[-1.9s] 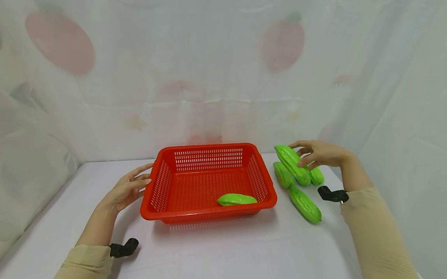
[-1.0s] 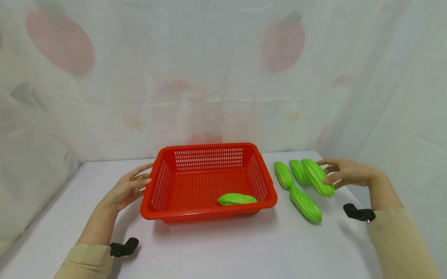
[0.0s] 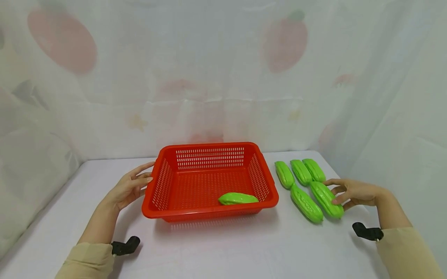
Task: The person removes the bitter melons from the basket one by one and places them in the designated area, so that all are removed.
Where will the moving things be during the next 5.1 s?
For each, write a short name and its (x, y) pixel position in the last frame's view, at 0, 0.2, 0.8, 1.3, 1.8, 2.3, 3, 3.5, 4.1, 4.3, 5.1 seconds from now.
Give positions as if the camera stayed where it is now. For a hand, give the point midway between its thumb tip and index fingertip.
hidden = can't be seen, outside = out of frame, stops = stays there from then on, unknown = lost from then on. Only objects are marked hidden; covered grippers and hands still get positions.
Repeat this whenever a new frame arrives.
right hand: (325, 193) (326, 195) (325, 197) (327, 198) (326, 199) (325, 194) (316, 173) (298, 166) (274, 173) (268, 174) (251, 175)

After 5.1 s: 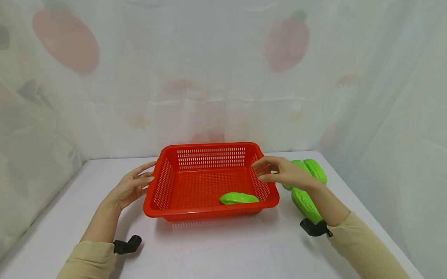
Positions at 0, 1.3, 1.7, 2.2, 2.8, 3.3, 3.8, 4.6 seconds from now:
green bitter melon: (239, 199) (239, 199) (239, 199) (238, 199) (238, 198) (235, 194) (233, 189) (232, 183)
right hand: (252, 175) (224, 191) (225, 197) (227, 201) (228, 198) (224, 191) (223, 184) (224, 176)

